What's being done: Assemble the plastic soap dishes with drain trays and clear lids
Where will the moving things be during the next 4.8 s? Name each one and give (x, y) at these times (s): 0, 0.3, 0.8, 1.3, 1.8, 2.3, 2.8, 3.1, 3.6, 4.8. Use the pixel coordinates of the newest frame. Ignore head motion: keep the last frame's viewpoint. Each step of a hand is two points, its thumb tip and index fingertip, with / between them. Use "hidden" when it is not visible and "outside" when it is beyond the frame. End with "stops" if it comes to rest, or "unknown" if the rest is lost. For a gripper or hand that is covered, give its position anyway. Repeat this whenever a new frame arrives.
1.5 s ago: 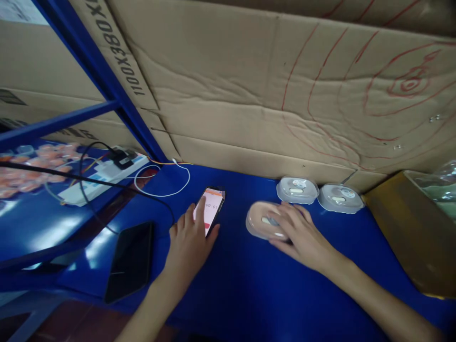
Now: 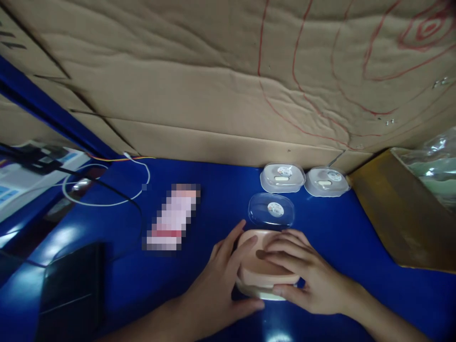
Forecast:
pink drain tray: (266, 257) (270, 245) (262, 243) (230, 224) stops
grey drain tray: (282, 180) (282, 180) (282, 180) (280, 181) (286, 235) (283, 236) (299, 249) (283, 213) stops
grey drain tray: (326, 183) (326, 183) (326, 183) (326, 183) (326, 183) (326, 183) (326, 183) (326, 183) (326, 183) (332, 205)
clear lid with sticker: (284, 174) (284, 174) (284, 174) (282, 175) (288, 206) (275, 184) stops
clear lid with sticker: (328, 178) (328, 178) (328, 178) (328, 178) (328, 178) (328, 178) (328, 178) (328, 178) (328, 178) (340, 201)
cream soap dish base: (264, 287) (271, 284) (270, 298) (253, 286) (249, 277) (249, 280) (246, 284) (246, 284) (249, 279) (243, 284)
cream soap dish base: hidden hidden hidden hidden (285, 237) (285, 237) (285, 237) (285, 237) (299, 260) (305, 265)
left hand: (260, 314)/(255, 238) (252, 285)/(261, 268) (267, 316)/(257, 321) (252, 334)/(246, 320) (256, 334)/(256, 310) (251, 280)/(254, 271) (249, 265)/(254, 248) (255, 271)/(259, 247) (259, 304)/(273, 267) (247, 261)/(251, 229)
right hand: (276, 295)/(263, 264) (279, 274)/(273, 247) (273, 264)/(265, 231) (272, 202)/(269, 179) (295, 217)/(288, 197) (286, 254)/(276, 225) (316, 273)/(299, 247) (293, 232)/(279, 217) (309, 288)/(293, 270) (335, 213)/(326, 189)

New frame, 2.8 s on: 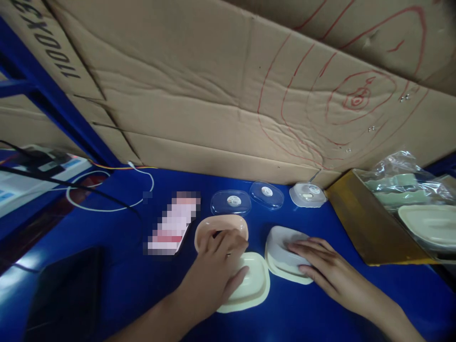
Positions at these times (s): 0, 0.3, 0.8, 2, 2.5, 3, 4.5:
grey drain tray: (288, 249) (274, 218) stops
grey drain tray: (307, 197) (307, 197) (307, 197) (314, 213) (314, 217) (314, 217) (321, 226)
clear lid with sticker: (309, 192) (309, 192) (309, 192) (316, 207) (316, 196) (297, 193) (304, 194)
left hand: (245, 265)/(249, 250) (251, 269)/(254, 247) (254, 302)/(267, 264) (244, 261)/(247, 232) (241, 258)/(245, 232) (241, 259)/(246, 236) (238, 255)/(245, 238)
right hand: (302, 269)/(288, 246) (282, 235)/(271, 222) (297, 286)/(283, 270) (316, 220)/(308, 200) (315, 210)/(306, 193) (298, 200)/(291, 190) (328, 245)/(316, 225)

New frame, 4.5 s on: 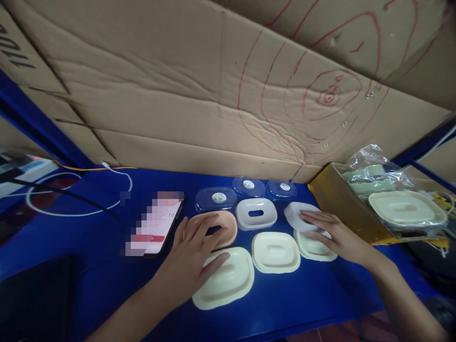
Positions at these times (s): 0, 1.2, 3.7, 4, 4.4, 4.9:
grey drain tray: (304, 217) (294, 210) stops
clear lid with sticker: (249, 187) (256, 189) stops
right hand: (309, 234)/(299, 216) (256, 194)/(248, 189) unknown

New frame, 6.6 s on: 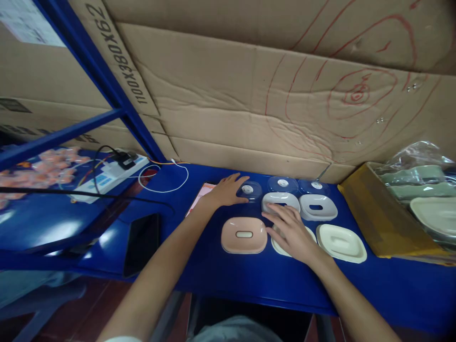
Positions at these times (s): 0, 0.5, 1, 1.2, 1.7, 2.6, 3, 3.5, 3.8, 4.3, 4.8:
pink drain tray: (244, 236) (244, 236) (244, 236) (244, 236) (244, 236) (244, 183) stops
grey drain tray: (281, 202) (281, 202) (281, 202) (281, 202) (281, 202) (281, 202) (280, 205) (275, 200) (275, 214) (276, 226) (274, 226)
clear lid with sticker: (246, 191) (245, 219) (244, 231) (245, 232) (244, 231) (245, 178) stops
cream soap dish base: (291, 241) (291, 241) (291, 241) (291, 241) (291, 241) (291, 241) (291, 241) (291, 241) (291, 241) (291, 241) (273, 227)
left hand: (248, 199)/(249, 177) (245, 233)/(245, 207) (236, 250)/(237, 218) (234, 250)/(231, 219) (233, 250)/(231, 219) (240, 189)/(240, 173) (273, 225)/(275, 196) (268, 213)/(268, 194) (264, 228)/(263, 201) (262, 241)/(266, 216) (259, 242)/(267, 219)
right hand: (269, 227)/(263, 214) (264, 240)/(256, 221) (263, 249)/(253, 234) (263, 249)/(254, 236) (262, 249)/(253, 236) (288, 211)/(285, 197) (294, 228)/(290, 204) (278, 228)/(279, 198) (291, 232)/(285, 214) (296, 245)/(286, 232) (294, 248)/(283, 235)

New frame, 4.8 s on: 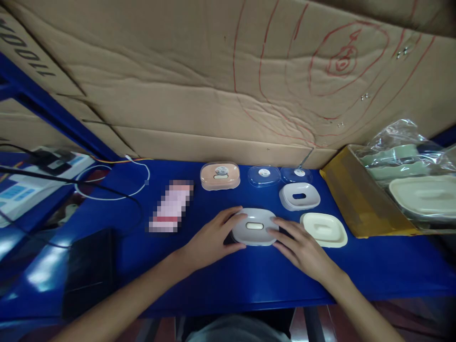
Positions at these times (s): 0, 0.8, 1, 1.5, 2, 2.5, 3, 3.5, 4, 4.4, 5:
grey drain tray: (254, 227) (245, 224) (245, 224) (245, 224) (243, 221) (242, 216) (257, 176) stops
grey drain tray: (299, 197) (299, 197) (299, 197) (299, 197) (299, 197) (299, 197) (299, 197) (299, 197) (296, 197) (289, 196) (243, 216)
clear lid with sticker: (264, 175) (255, 193) (255, 191) (246, 220) (245, 219) (243, 211) (258, 170) stops
cream soap dish base: (254, 228) (246, 222) (246, 222) hidden hidden hidden hidden hidden hidden hidden hidden
cream soap dish base: (324, 229) (324, 229) (324, 229) (324, 229) (324, 229) (324, 229) (324, 229) (289, 232) (243, 237) (242, 232) (243, 219)
left hand: (242, 244)/(248, 218) (244, 206)/(245, 186) (246, 203)/(246, 183) (231, 241)/(238, 215) (231, 239)/(239, 213) (230, 232)/(237, 207) (227, 222)/(234, 205) (234, 238)/(246, 222) (228, 249)/(243, 230) (225, 243)/(240, 220) (234, 234)/(236, 201)
right hand: (278, 245)/(266, 233) (265, 204)/(259, 187) (265, 202)/(262, 185) (257, 239)/(249, 219) (260, 239)/(249, 216) (258, 229)/(248, 210) (287, 198)/(285, 179) (270, 245)/(261, 230) (292, 219)/(291, 191) (294, 213)/(292, 191) (251, 234)/(247, 208)

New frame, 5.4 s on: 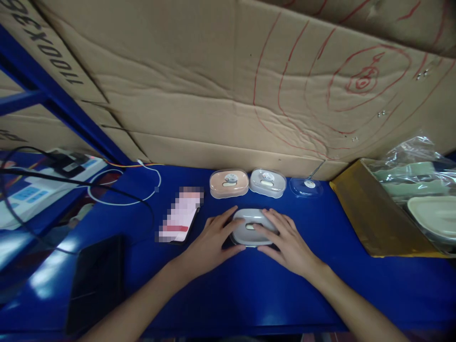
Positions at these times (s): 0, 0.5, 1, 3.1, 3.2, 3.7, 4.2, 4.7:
smartphone with lit screen: (181, 215) (181, 215) (181, 215) (181, 215) (181, 215) (184, 203) (187, 194) (196, 190)
black smartphone: (96, 282) (96, 282) (96, 282) (133, 300) (138, 285) (135, 236) (140, 226) (122, 237)
clear lid with sticker: (306, 187) (306, 188) (301, 197) (248, 219) stops
left hand: (240, 245)/(245, 222) (239, 244)/(245, 224) (236, 243)/(246, 223) (130, 320)/(125, 287) (139, 300)/(136, 272) (139, 246)/(124, 228) (152, 232)/(135, 214) (195, 208)/(186, 180)
right hand: (261, 246)/(253, 227) (301, 201)/(302, 185) (301, 209)/(302, 193) (251, 241)/(245, 218) (252, 241)/(245, 218) (254, 241)/(247, 218) stops

